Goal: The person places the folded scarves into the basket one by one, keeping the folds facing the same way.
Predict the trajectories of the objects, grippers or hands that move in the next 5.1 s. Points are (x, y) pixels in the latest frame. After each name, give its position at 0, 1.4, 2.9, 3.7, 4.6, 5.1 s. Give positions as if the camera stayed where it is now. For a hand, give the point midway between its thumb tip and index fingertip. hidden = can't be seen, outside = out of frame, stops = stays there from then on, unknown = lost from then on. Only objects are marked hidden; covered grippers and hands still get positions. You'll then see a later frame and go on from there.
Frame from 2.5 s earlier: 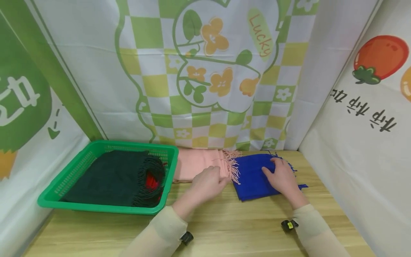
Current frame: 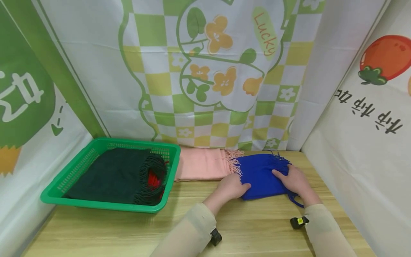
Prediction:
left hand: (239, 186) (238, 182) (233, 175) (239, 173) (242, 171) (242, 168)

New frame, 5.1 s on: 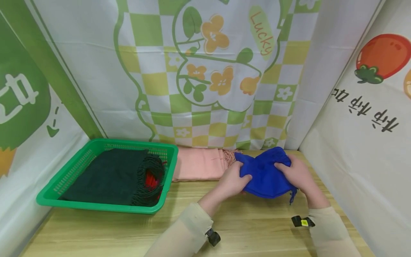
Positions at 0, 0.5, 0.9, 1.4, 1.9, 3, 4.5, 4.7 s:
blue fringed scarf: (265, 175) (264, 173) (262, 171) (259, 170) (252, 170) (235, 169) (204, 166) (199, 165)
left hand: (240, 168) (237, 165) (236, 162) (232, 160) (225, 159) (207, 158) (178, 155) (173, 155)
right hand: (271, 159) (270, 158) (269, 157) (266, 155) (260, 157) (245, 156) (216, 154) (211, 153)

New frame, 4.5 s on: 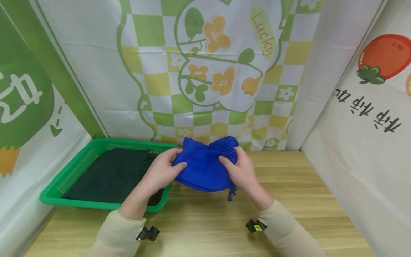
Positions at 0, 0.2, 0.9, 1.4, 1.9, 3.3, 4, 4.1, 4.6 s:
blue fringed scarf: (205, 166) (201, 165) (181, 162) (167, 162) (152, 163) (119, 167) (111, 168) (111, 168) (113, 171)
left hand: (179, 155) (174, 155) (156, 152) (144, 151) (130, 150) (94, 149) (83, 151) (82, 151) (83, 155)
right hand: (217, 154) (213, 153) (193, 149) (179, 149) (166, 150) (135, 156) (127, 157) (127, 157) (131, 161)

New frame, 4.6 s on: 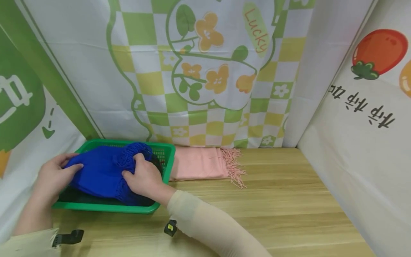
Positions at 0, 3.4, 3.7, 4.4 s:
right hand: (126, 161) (136, 171) (138, 168) (149, 162)

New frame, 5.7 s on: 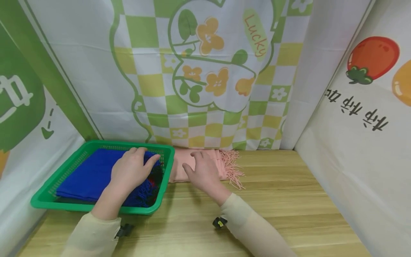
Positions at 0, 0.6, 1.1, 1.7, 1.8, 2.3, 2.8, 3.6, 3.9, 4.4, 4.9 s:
left hand: (149, 153) (165, 153) (178, 155) (192, 158) (194, 159) (198, 163) (198, 170) (196, 175) (194, 175) stops
right hand: (183, 158) (194, 158) (200, 158) (206, 156) (207, 156) (212, 156) (214, 157) (215, 160) (215, 160) (212, 162) (210, 166)

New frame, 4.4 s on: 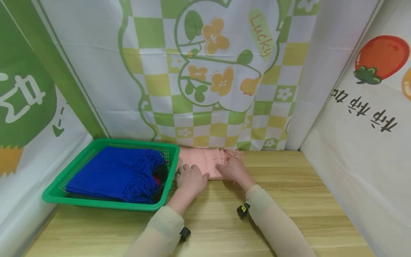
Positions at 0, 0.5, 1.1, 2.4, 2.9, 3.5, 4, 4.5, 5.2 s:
pink fringed scarf: (205, 163) (205, 164) (207, 165) (214, 170) (214, 170) (214, 170) (214, 170) (217, 171) (221, 171)
left hand: (196, 173) (196, 174) (195, 173) (189, 167) (187, 167) (189, 169) (187, 164) (191, 164) (195, 163)
right hand: (217, 161) (214, 165) (218, 166) (226, 172) (227, 172) (224, 170) (225, 167) (228, 164) (231, 163)

